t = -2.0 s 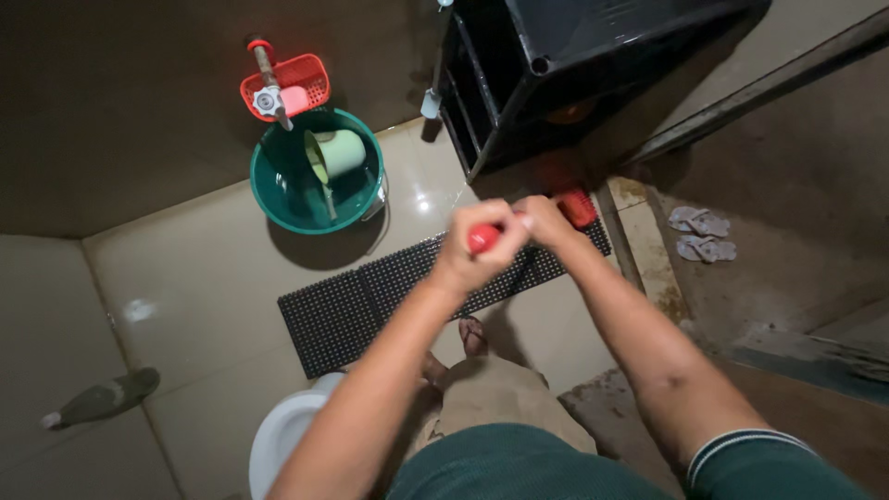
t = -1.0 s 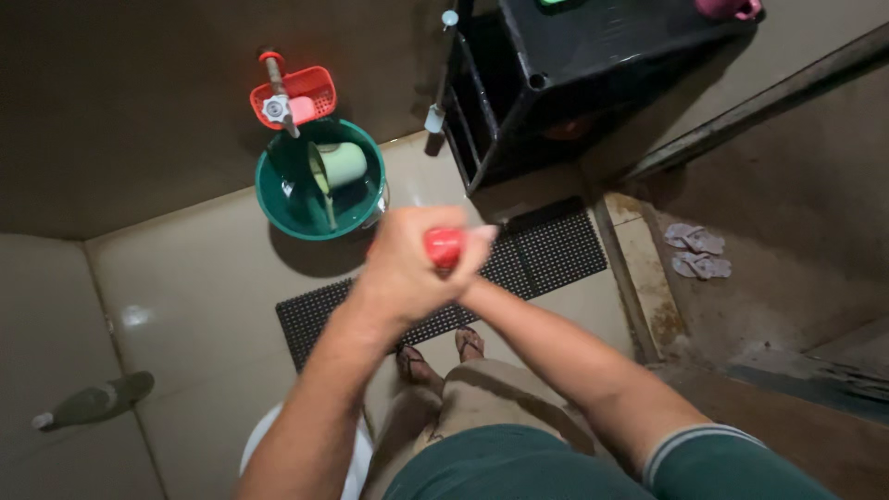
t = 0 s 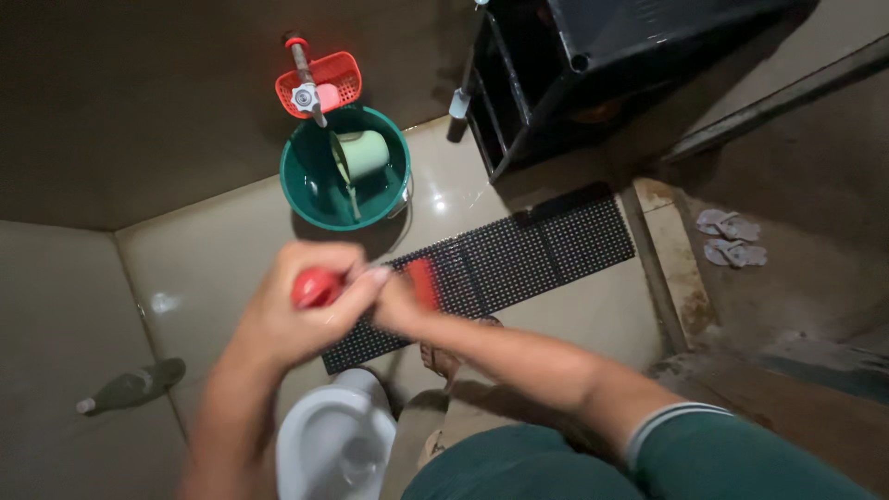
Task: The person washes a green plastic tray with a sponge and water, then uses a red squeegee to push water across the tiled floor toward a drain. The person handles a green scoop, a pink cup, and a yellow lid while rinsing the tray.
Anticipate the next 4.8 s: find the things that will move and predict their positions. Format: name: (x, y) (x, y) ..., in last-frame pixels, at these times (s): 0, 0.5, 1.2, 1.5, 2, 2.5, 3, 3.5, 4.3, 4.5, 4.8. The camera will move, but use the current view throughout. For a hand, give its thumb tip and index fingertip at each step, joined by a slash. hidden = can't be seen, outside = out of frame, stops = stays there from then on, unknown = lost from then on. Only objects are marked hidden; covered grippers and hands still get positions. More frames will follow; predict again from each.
red long-handled floor squeegee brush: (414, 285) (386, 319) (454, 251) (308, 314) (404, 274) (488, 263) (213, 345) (32, 377) outside outside outside
left hand: (375, 282)/(347, 303) (426, 313)/(402, 330) (375, 279)/(370, 299) (179, 351)/(191, 373) (408, 275)/(400, 291) (424, 274)/(419, 282) (66, 415)/(62, 447) outside outside outside outside
right hand: (368, 301)/(356, 296) (384, 313)/(374, 306) (425, 275)/(423, 270) (278, 353)/(270, 353) (419, 268)/(422, 263) (451, 247)/(458, 266) (213, 349)/(221, 366) (126, 346)/(127, 339) outside outside (66, 419)/(69, 415)

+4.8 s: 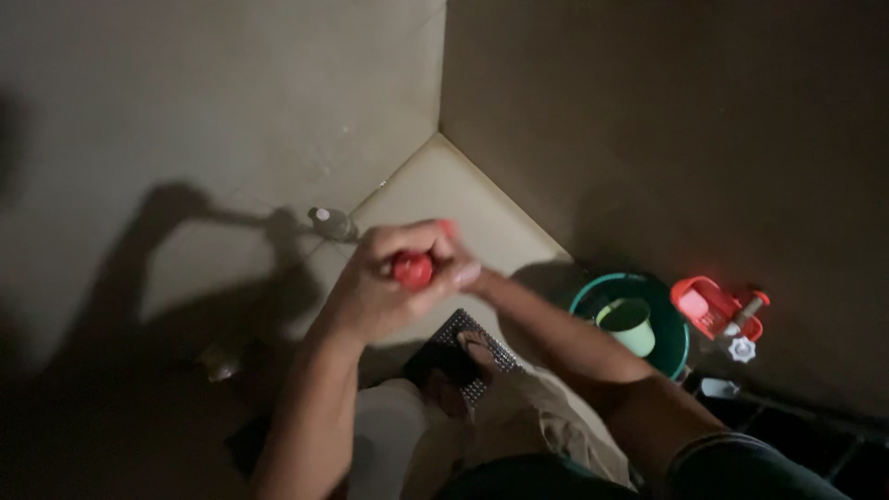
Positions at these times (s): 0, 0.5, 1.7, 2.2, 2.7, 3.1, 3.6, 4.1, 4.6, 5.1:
red long-handled floor squeegee brush: (417, 264) (425, 276) (397, 208) (292, 314) (390, 261) (401, 273) (237, 345) (312, 283) (366, 303) (268, 379)
left hand: (465, 273)/(432, 285) (354, 288)/(337, 305) (341, 239)/(335, 260) (297, 295)/(286, 315) (376, 252)/(371, 271) (350, 262)/(347, 278) (228, 334)/(215, 352) (292, 267)/(280, 303) (304, 310)/(304, 321) (304, 368)/(290, 381)
right hand: (414, 273)/(412, 269) (387, 299)/(387, 295) (379, 239)/(376, 227) (327, 287)/(319, 309) (406, 264)/(414, 252) (404, 276)/(397, 259) (217, 370)/(220, 366) (324, 310)/(325, 302) (376, 305)/(376, 300) (285, 364)/(278, 373)

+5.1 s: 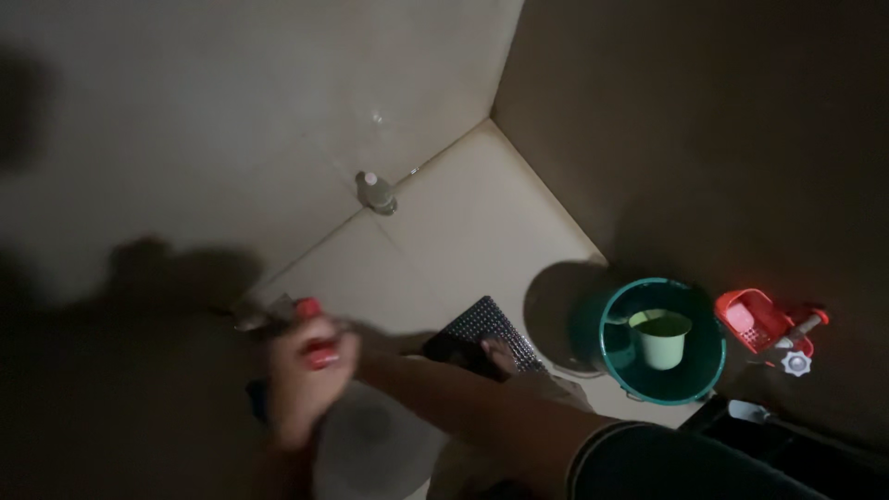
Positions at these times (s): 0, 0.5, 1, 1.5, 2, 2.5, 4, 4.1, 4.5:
red long-handled floor squeegee brush: (317, 340) (470, 252) (548, 240) (335, 195) (461, 225) (525, 224) (430, 227) (386, 241) (295, 323)
left hand: (357, 335)/(343, 346) (480, 218)/(459, 247) (474, 213)/(470, 231) (365, 188)/(357, 190) (513, 209)/(483, 223) (477, 206)/(461, 222) (358, 225)/(341, 239) (312, 231)/(295, 245) (408, 266)/(401, 271)
right hand: (330, 329)/(322, 337) (445, 258)/(436, 246) (486, 244)/(490, 239) (329, 224)/(326, 220) (440, 247)/(435, 239) (463, 228)/(458, 221) (377, 244)/(374, 235) (329, 258)/(328, 247) (298, 301)/(292, 287)

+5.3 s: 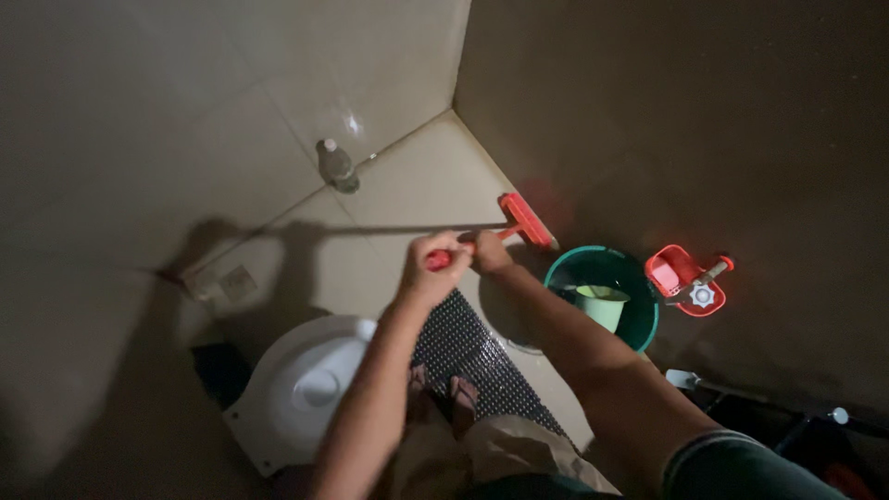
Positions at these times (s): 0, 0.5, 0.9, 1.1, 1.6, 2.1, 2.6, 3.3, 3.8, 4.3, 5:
red long-handled floor squeegee brush: (503, 235) (298, 272) (327, 235) (286, 316) (438, 264) (498, 330) (430, 314) (328, 327) (280, 310) (345, 327) (392, 316)
left hand: (464, 248)/(457, 257) (271, 245)/(258, 254) (317, 261)/(315, 261) (382, 247)/(371, 254) (431, 277)/(395, 238) (580, 307)/(574, 310) (493, 290)/(492, 289) (406, 308)/(398, 318) (366, 306)/(355, 311) (416, 321)/(410, 325) (462, 324)/(448, 329)
right hand: (456, 252)/(454, 243) (296, 279)/(305, 283) (263, 291)/(264, 288) (307, 281)/(307, 275) (435, 243)/(434, 218) (616, 283)/(620, 270) (510, 289)/(505, 272) (391, 350)/(377, 332) (343, 351)/(333, 345) (416, 364)/(411, 360) (473, 366)/(467, 361)

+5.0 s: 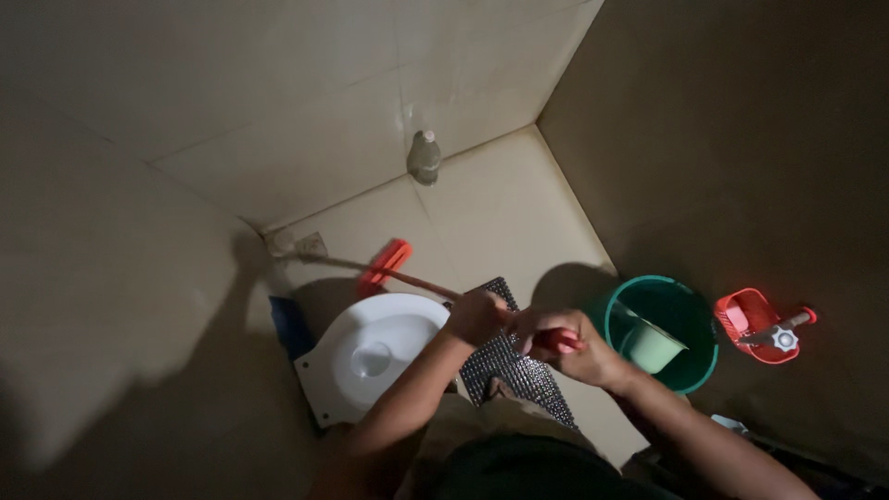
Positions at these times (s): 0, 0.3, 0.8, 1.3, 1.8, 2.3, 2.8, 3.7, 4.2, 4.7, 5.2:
red long-handled floor squeegee brush: (444, 293) (375, 283) (496, 280) (436, 284) (492, 273) (551, 295) (394, 263) (403, 283) (405, 287) (346, 283) (429, 284)
left hand: (505, 318)/(490, 320) (427, 302)/(421, 301) (560, 292)/(550, 298) (486, 310)/(483, 308) (551, 288)/(546, 294) (616, 316)/(611, 325) (446, 285)/(437, 288) (469, 280)/(457, 289) (466, 287)/(463, 287) (420, 282)/(409, 287) (437, 289)/(434, 291)
right hand: (521, 356)/(517, 350) (432, 344)/(435, 339) (605, 308)/(607, 301) (533, 331)/(538, 334) (618, 307)/(630, 326) (689, 325)/(690, 344) (457, 312)/(457, 310) (482, 293)/(481, 297) (477, 284)/(488, 293) (420, 313)/(434, 319) (502, 294)/(467, 277)

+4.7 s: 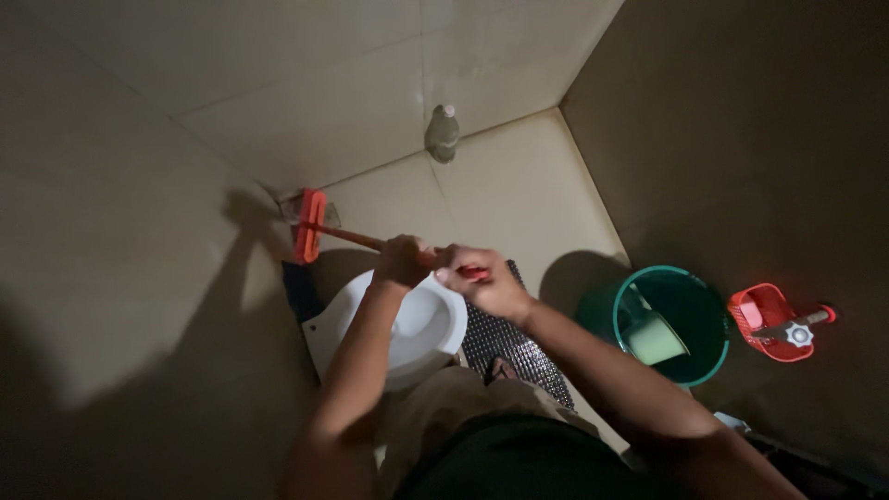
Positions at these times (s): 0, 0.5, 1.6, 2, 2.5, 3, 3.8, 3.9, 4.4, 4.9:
red long-handled floor squeegee brush: (367, 242) (448, 251) (424, 276) (454, 298) (414, 295) (439, 303) (493, 278) (497, 278) (538, 229) (562, 184)
blue cloth: (300, 292) (300, 292) (311, 259) (286, 248) (280, 259) (287, 225) (291, 246) stops
left hand: (439, 249)/(427, 254) (455, 257)/(452, 259) (472, 318)/(474, 315) (510, 329)/(511, 330) (473, 326)/(471, 325) (498, 330)/(496, 327) (542, 311)/(547, 312) (543, 311)/(547, 310) (603, 261)/(601, 261) (612, 225)/(609, 223)
right hand: (439, 272)/(452, 280) (525, 250)/(490, 234) (552, 374)/(550, 373) (612, 391)/(596, 363) (542, 362)/(533, 348) (570, 366)/(561, 350) (612, 361)/(593, 327) (609, 348)/(574, 311) (677, 284)/(648, 260) (673, 246)/(638, 209)

